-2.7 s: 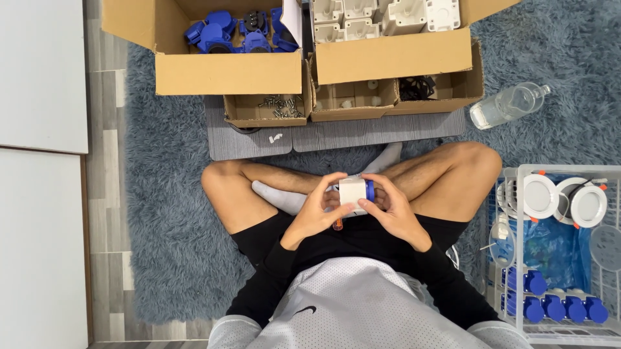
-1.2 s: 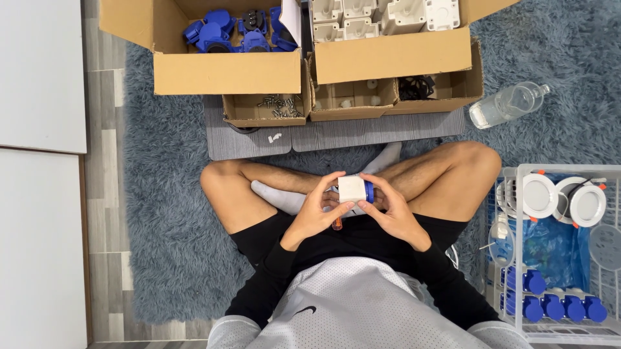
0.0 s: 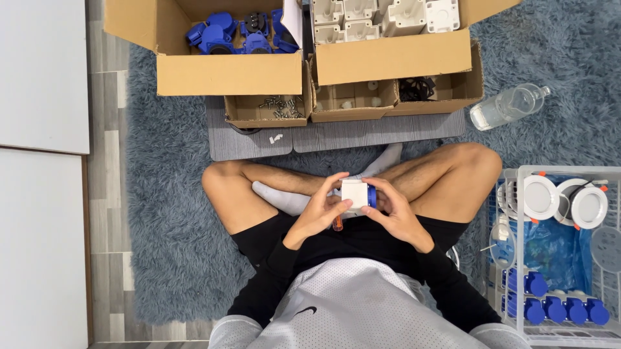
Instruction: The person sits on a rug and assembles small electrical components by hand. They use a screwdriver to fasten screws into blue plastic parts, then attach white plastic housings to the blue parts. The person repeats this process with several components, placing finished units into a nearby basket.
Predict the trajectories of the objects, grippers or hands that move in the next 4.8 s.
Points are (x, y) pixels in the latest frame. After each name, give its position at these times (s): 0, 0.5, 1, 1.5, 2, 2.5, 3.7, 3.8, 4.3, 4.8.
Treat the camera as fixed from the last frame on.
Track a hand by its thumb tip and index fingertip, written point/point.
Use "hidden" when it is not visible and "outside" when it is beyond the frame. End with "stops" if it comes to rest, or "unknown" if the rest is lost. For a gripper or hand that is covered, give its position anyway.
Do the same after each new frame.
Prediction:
assembled white socket with blue cap: (358, 195) (360, 197) (359, 195) (361, 195) (364, 198) (364, 197) (514, 204) (582, 230) (567, 305) (550, 270)
left hand: (350, 203)/(348, 174) (351, 203)/(350, 175) (356, 217)/(355, 184) (355, 209)/(354, 181) (353, 208)/(353, 182) (354, 205)/(352, 174) (368, 210)/(377, 183) (365, 210)/(372, 186) (360, 205)/(361, 187) (328, 173)/(333, 155)
right hand: (361, 209)/(362, 180) (363, 208)/(365, 177) (368, 204)/(365, 176) (369, 207)/(369, 175) (368, 208)/(367, 181) (366, 210)/(369, 178) (490, 222)/(521, 200) (563, 240)/(594, 229) (565, 298)/(572, 294) (544, 264)/(545, 259)

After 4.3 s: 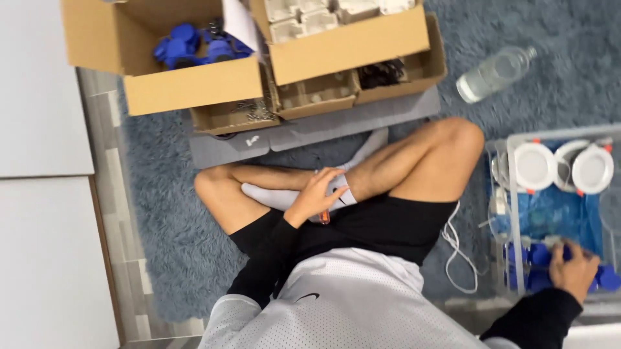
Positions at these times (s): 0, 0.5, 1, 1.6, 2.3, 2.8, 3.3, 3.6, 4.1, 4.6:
assembled white socket with blue cap: (561, 250) (543, 218) (534, 233) stops
blue socket cover with black insert: (221, 50) (221, 50) (221, 50) (204, 45) (187, 39) (223, 101) (301, 138) (302, 137) stops
black rubber gasket: hidden hidden hidden hidden hidden hidden (381, 60) (390, 84) (327, 164) (318, 160)
left hand: (345, 189)/(344, 171) (301, 169)/(302, 150) (216, 57)/(189, 19) (204, 58)/(203, 35) (189, 38)/(196, 13) (245, 107)/(245, 84) (311, 147)/(319, 145) (311, 145)/(320, 143) (319, 170)/(319, 166) (306, 162)/(309, 163)
right hand: (559, 243)/(566, 237) (538, 212)/(538, 207) (515, 163)/(520, 155) (414, 100)/(408, 83) (370, 72)/(380, 81) (374, 62)/(378, 61) (396, 63)/(387, 57) (393, 89)/(385, 80) (340, 158)/(334, 154) (328, 162)/(327, 159)

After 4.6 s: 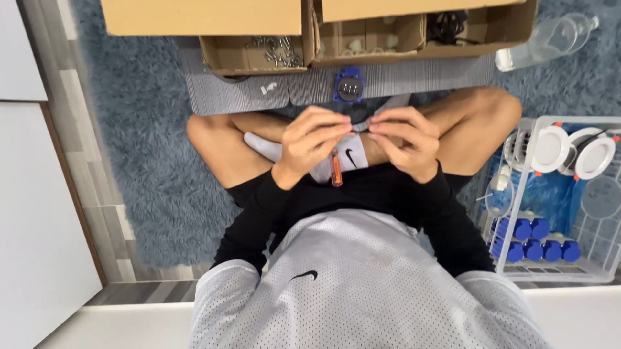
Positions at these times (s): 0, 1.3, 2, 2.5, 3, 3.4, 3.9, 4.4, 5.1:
blue socket cover with black insert: (349, 86) (352, 91) (352, 91) (356, 102) (361, 116) (364, 127) (358, 140) (342, 147) (319, 147)
black rubber gasket: (360, 126) (351, 90) (352, 90) (355, 101) (360, 114) (363, 127) (357, 138) (344, 147) (321, 144)
left hand: (346, 126)/(351, 128) (341, 98)/(343, 99) (350, 107)/(343, 87) (353, 116)/(347, 90) (354, 124)/(355, 105) (359, 138)/(358, 115) (348, 134)/(351, 120) (336, 153)/(336, 119) (320, 159)/(316, 125)
right hand: (367, 130)/(368, 127) (365, 97)/(361, 98) (365, 103)/(362, 103) (371, 94)/(368, 85) (372, 105)/(371, 102) (377, 116)/(376, 114) (370, 128)/(367, 125) (408, 24)/(413, 18) outside

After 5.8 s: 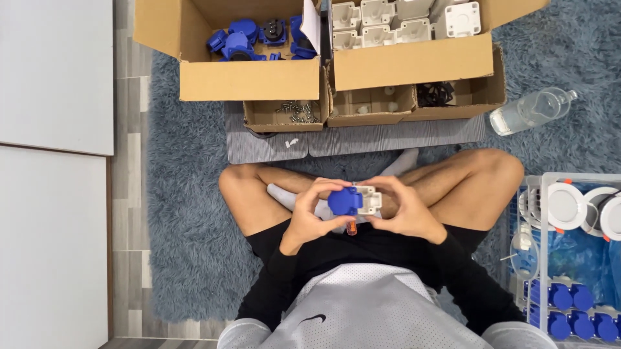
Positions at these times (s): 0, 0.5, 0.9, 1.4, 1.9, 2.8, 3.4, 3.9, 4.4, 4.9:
blue socket cover with black insert: (344, 202) (353, 206) (349, 207) (343, 209) (340, 209) (337, 211) (337, 212) (329, 202) stops
white plastic housing: (367, 201) (365, 205) (356, 204) (344, 197) (340, 198) (341, 200) (341, 201) (340, 197) stops
left hand: (356, 220)/(343, 190) (362, 221)/(353, 193) (356, 216)/(350, 182) (355, 212)/(349, 185) (359, 222)/(347, 188) (355, 216)/(344, 191) (355, 217)/(345, 192) (345, 203)/(340, 184) stops
right hand: (366, 221)/(368, 179) (361, 219)/(359, 188) (358, 220)/(356, 191) (355, 218)/(350, 194) (352, 217)/(345, 198) (349, 222)/(340, 196) (348, 225)/(338, 198) (372, 126)/(365, 111) (350, 102)/(364, 108) (339, 96)/(358, 100)

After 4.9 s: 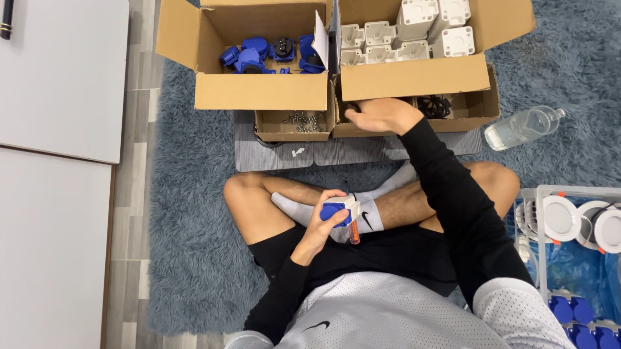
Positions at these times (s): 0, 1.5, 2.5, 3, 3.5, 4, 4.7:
blue socket cover with black insert: (334, 213) (332, 200) (356, 211) (337, 186) (353, 161) (355, 155) (355, 153)
white plastic housing: (345, 206) (340, 190) (353, 196) (345, 178) (350, 167) (352, 161) (348, 157)
small white cable gland: hidden (358, 195) (367, 196) (359, 182) hidden hidden hidden
orange-handled screwdriver: (354, 231) (354, 231) (354, 231) (354, 231) (357, 220) (442, 180) (307, 115)
left hand: (348, 210)/(344, 195) (347, 196)/(342, 181) (374, 214)/(354, 185) (359, 194)/(345, 169) (365, 176)/(349, 146) (363, 171)/(345, 141) (332, 168)/(316, 150)
right hand: (342, 110)/(359, 114) (359, 200)/(357, 190) (367, 188)/(365, 195) (360, 212)/(351, 207) (356, 224)/(350, 222) (454, 191)/(480, 172) (337, 114)/(353, 101)

